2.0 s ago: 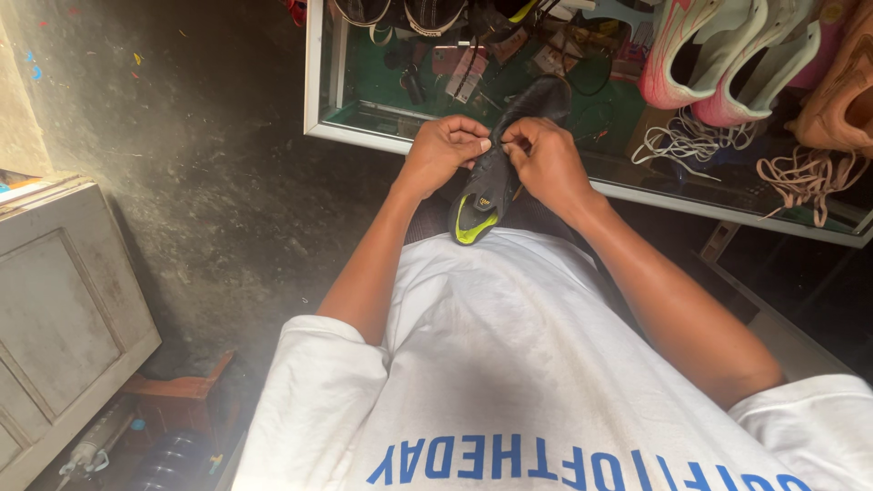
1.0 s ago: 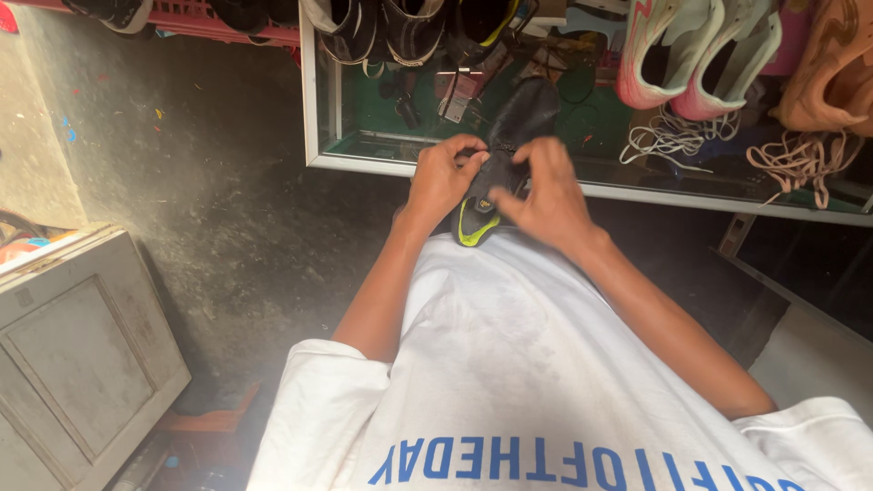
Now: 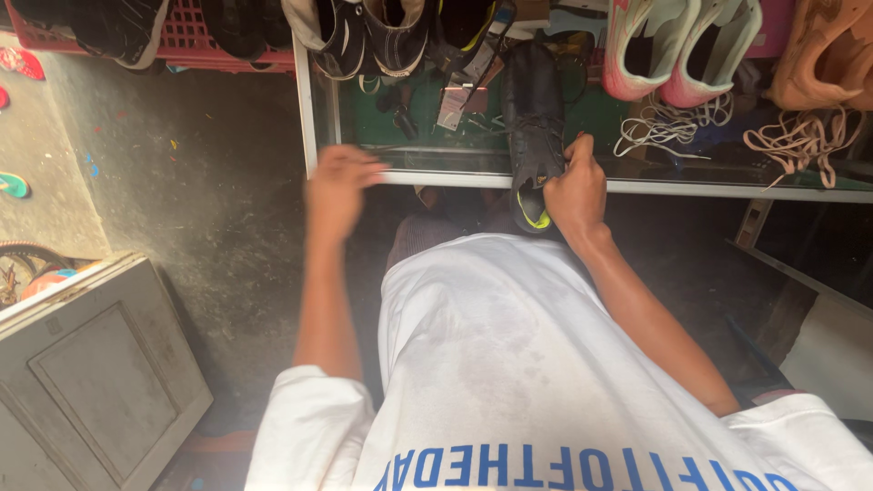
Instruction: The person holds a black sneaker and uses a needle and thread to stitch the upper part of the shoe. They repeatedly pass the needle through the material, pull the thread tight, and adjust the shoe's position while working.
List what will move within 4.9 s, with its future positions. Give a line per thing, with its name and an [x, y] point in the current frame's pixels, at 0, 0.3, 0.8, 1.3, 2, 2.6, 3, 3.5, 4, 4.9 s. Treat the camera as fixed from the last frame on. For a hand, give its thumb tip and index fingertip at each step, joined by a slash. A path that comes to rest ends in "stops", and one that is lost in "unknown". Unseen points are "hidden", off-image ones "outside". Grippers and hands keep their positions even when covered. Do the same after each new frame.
black sneaker with neon green lining: [533, 134] [530, 133] [527, 132] [531, 134] [521, 134] [523, 130] [522, 134] [509, 136] stops
black lace-like thread: [443, 153] [462, 146] [497, 133] [426, 163] [410, 164] [472, 129] [385, 103] [403, 105] [449, 168] [494, 138]
left hand: [359, 163]/[360, 158] [302, 162]/[281, 138] [499, 138]/[495, 130] [402, 157]/[395, 151] [487, 143]/[477, 130] [449, 121]/[463, 114] [283, 66]/[297, 55] outside [501, 191]/[508, 180] [497, 138]/[501, 134]
right hand: [562, 174]/[571, 153] [558, 176]/[567, 154] [554, 173]/[560, 147] [555, 176]/[564, 157] [551, 179]/[562, 156] [524, 210]/[530, 204] [529, 215]/[539, 197] [540, 212]/[536, 201] [499, 182]/[483, 185] [546, 194]/[542, 194]

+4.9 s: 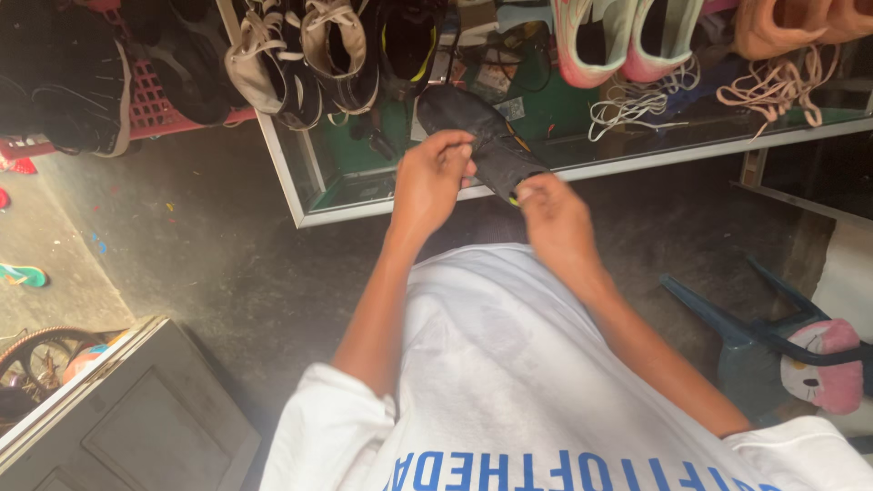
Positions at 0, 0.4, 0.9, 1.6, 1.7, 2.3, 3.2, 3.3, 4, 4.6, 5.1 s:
black sneaker with neon green lining: [483, 143] [488, 143] [483, 146] [485, 154] [482, 156] [481, 160] [479, 165] stops
black lace-like thread: [464, 150] [412, 196] [407, 198] [405, 195] [404, 195] [406, 194] [403, 198] stops
left hand: [466, 150]/[471, 144] [497, 145]/[494, 139] [495, 152]/[489, 147] [488, 156]/[485, 150] [485, 159]/[482, 156] [487, 167]/[481, 166] [475, 165]/[474, 163] [477, 168]/[474, 169] stops
right hand: [527, 194]/[524, 193] [539, 177]/[531, 181] [517, 153]/[512, 151] [508, 166]/[505, 163] [508, 165]/[508, 169] [507, 167]/[524, 192] [504, 168]/[520, 194] [504, 166]/[519, 193] [501, 170]/[502, 167] stops

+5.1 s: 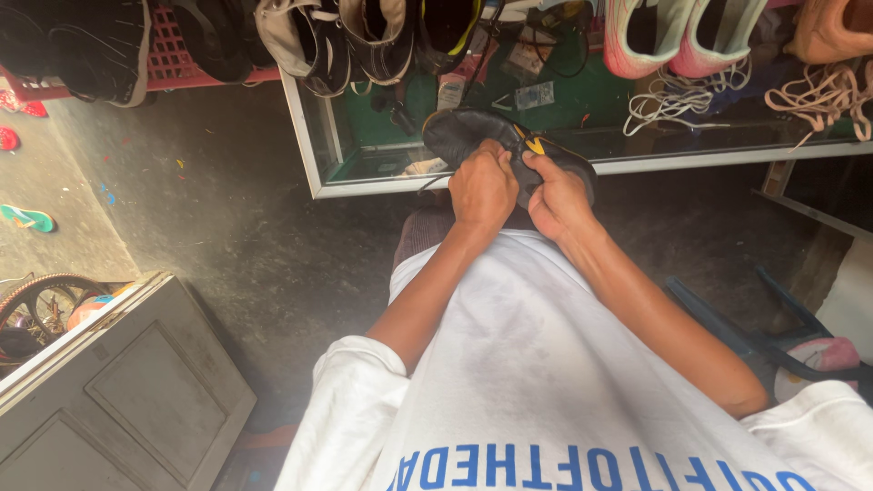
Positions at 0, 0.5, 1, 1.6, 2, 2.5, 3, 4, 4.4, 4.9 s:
right hand: [529, 155]/[531, 153] [528, 155]/[526, 153] [527, 162]/[528, 165] [521, 167]/[522, 162] [516, 167]/[519, 166] [520, 166]/[519, 165] [520, 161]/[520, 161] [518, 160]/[518, 160] [521, 156]/[518, 155] [522, 157]/[521, 153]

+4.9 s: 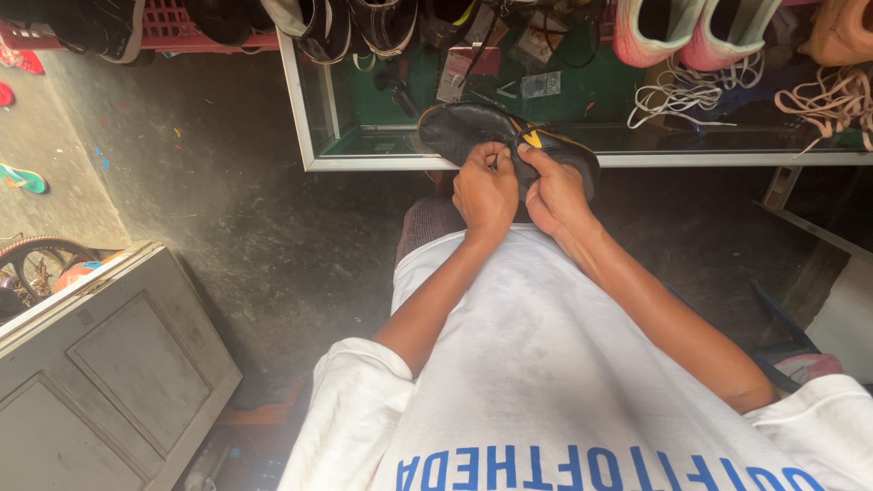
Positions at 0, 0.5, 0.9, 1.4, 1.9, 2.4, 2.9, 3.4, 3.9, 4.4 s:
black sneaker with neon green lining: [509, 147] [509, 146] [509, 151] [508, 149] [508, 150] [506, 144] [503, 137] [503, 136] [506, 131] [489, 119]
black lace-like thread: hidden hidden hidden hidden hidden [501, 164] [507, 151] [517, 146] [540, 126] [546, 130]
left hand: [506, 151]/[502, 151] [510, 151]/[508, 150] [506, 153]/[507, 154] [507, 154]/[508, 153] [503, 153]/[503, 152] [520, 154]/[513, 147] [523, 151]/[511, 138] [519, 148]/[515, 136] [538, 191]/[512, 125] [476, 170]/[450, 124]
right hand: [528, 150]/[526, 146] [528, 150]/[529, 155] [524, 158]/[524, 156] [529, 154]/[524, 151] [525, 150]/[523, 149] [524, 150]/[519, 150] [570, 185]/[562, 178] [535, 137]/[536, 127] [541, 136]/[547, 125] [554, 175]/[556, 173]

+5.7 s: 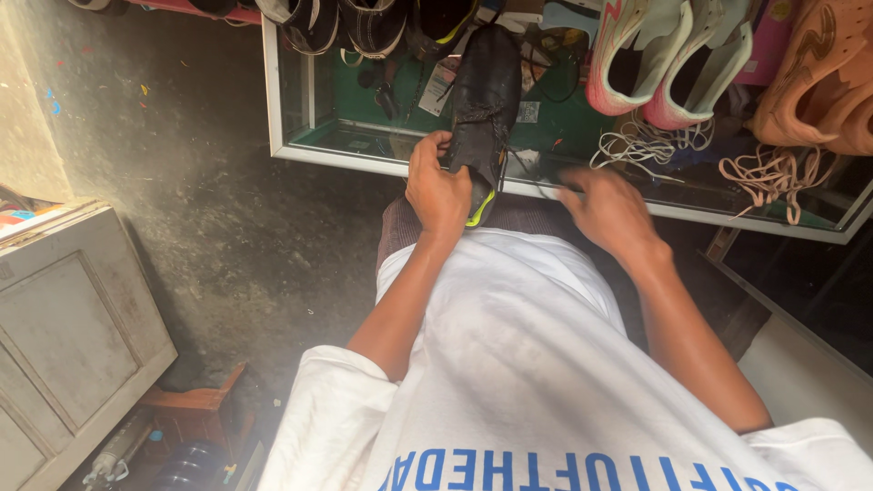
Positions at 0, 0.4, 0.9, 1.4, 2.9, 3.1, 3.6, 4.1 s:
black sneaker with neon green lining: [482, 127] [486, 130] [490, 124] [491, 120] [497, 130] [495, 130] stops
black lace-like thread: [529, 172] [504, 171] [521, 178] [510, 159] [609, 121] [670, 98] [495, 142] [485, 126]
left hand: [461, 167]/[447, 135] [457, 168]/[446, 135] [461, 166]/[453, 128] [476, 179]/[461, 142] [480, 142]/[484, 119] [458, 162]/[457, 160] [489, 183]/[492, 165] [467, 144]/[457, 127]
right hand: [560, 196]/[565, 182] [510, 164]/[515, 165] [535, 214]/[541, 209] [514, 165]/[515, 166] [727, 111]/[683, 99] [768, 89]/[730, 65] [497, 139]/[493, 133] [490, 129]/[492, 122]

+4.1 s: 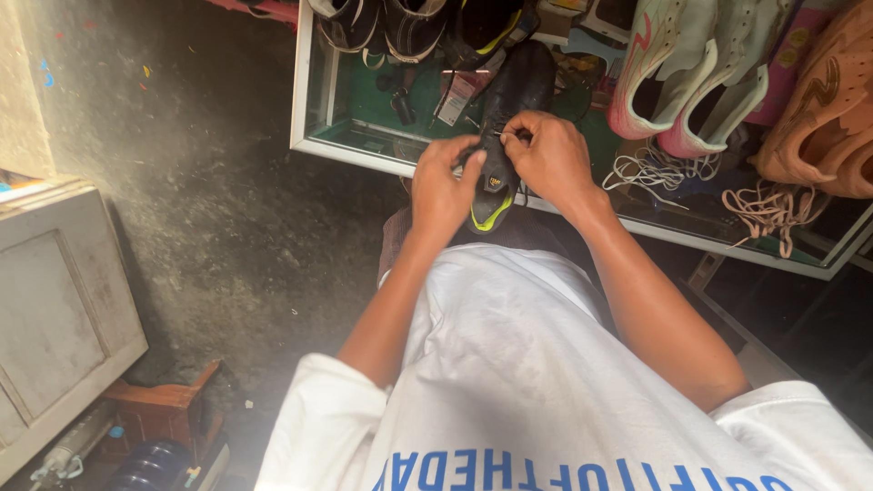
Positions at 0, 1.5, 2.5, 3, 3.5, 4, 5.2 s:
black lace-like thread: [501, 136] [485, 140] [480, 140] [479, 140] [473, 148] [445, 158] [387, 156]
left hand: [483, 151]/[475, 134] [477, 145]/[478, 142] [471, 143]/[475, 139] [475, 141]/[477, 136] [474, 151]/[471, 150] [403, 176]/[405, 173] [360, 166]/[362, 162]
right hand: [505, 140]/[508, 134] [490, 136]/[491, 132] [492, 142]/[489, 133] [488, 136]/[487, 132] [498, 196]/[510, 146] [531, 185]/[545, 158] [533, 188]/[542, 180]

